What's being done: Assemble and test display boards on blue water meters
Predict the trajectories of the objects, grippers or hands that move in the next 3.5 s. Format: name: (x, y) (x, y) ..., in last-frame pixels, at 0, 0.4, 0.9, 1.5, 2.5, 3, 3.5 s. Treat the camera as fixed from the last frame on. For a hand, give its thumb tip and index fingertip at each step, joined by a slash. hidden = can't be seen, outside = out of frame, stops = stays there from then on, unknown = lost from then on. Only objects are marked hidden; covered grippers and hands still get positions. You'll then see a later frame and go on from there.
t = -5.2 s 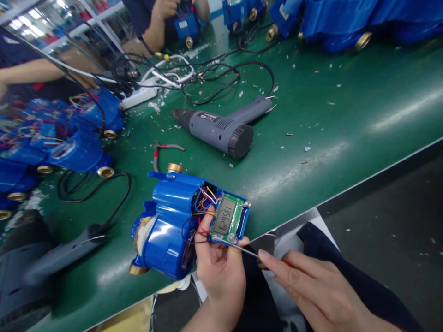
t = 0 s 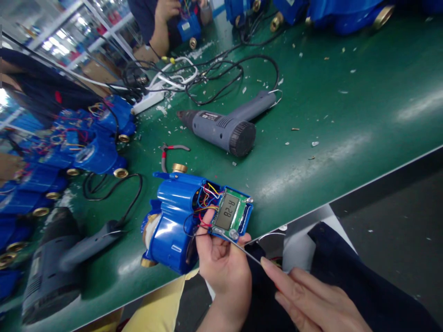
orange-handled screwdriver: (270, 269) (269, 268) (270, 267) (273, 282) (297, 263) (301, 252) (298, 252)
right hand: (291, 289)/(262, 263) (286, 286)/(261, 261) (290, 284)/(263, 258) (276, 286)/(246, 261) (297, 270)/(267, 248) (298, 264)/(263, 255) (309, 261)/(264, 250)

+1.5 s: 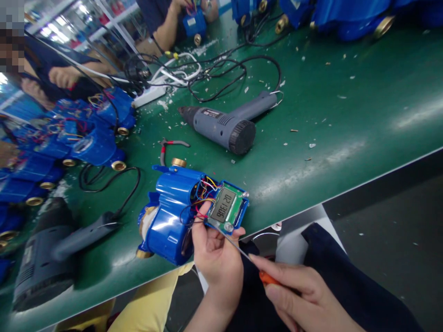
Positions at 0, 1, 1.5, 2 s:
orange-handled screwdriver: (265, 276) (288, 256) (292, 246) (290, 247)
right hand: (267, 278)/(239, 256) (288, 263)/(260, 242) (289, 257)/(257, 248) (299, 255)/(257, 244)

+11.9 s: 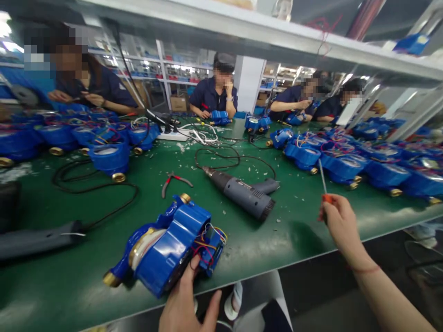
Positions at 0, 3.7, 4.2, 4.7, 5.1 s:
blue water meter with wired display board: (174, 247) (185, 246) stops
orange-handled screwdriver: (326, 197) hidden hidden (270, 309) (259, 319)
left hand: (209, 282)/(192, 257) (222, 282)/(206, 246) (223, 280)/(204, 250) (218, 282)/(199, 246) (222, 279)/(201, 246)

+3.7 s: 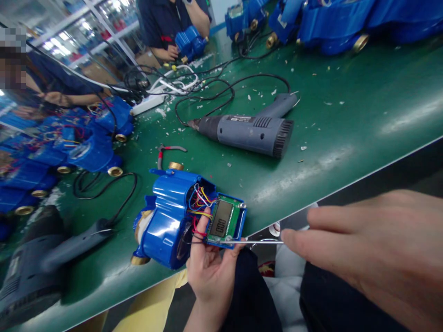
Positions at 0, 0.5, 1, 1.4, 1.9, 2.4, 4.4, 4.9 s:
orange-handled screwdriver: hidden hidden (302, 260) (291, 269) (282, 273) (273, 270) hidden (280, 262)

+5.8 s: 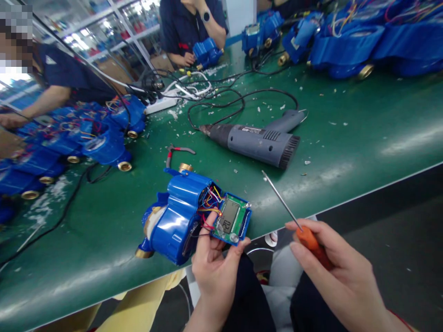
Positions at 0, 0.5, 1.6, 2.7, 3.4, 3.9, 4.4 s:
orange-handled screwdriver: (303, 234) (214, 227) (305, 233) (304, 249) (298, 268) (287, 310) (314, 238)
left hand: (244, 236)/(216, 211) (240, 237)/(222, 223) (247, 237)/(217, 213) (246, 239)/(215, 212) (225, 256)/(196, 249) (249, 304)/(234, 285) (191, 282)/(198, 261)
right hand: (296, 243)/(289, 234) (227, 230)/(218, 237) (299, 239)/(293, 241) (305, 257)/(293, 253) (299, 276)/(289, 274) (296, 319)/(286, 327) (288, 245)/(302, 260)

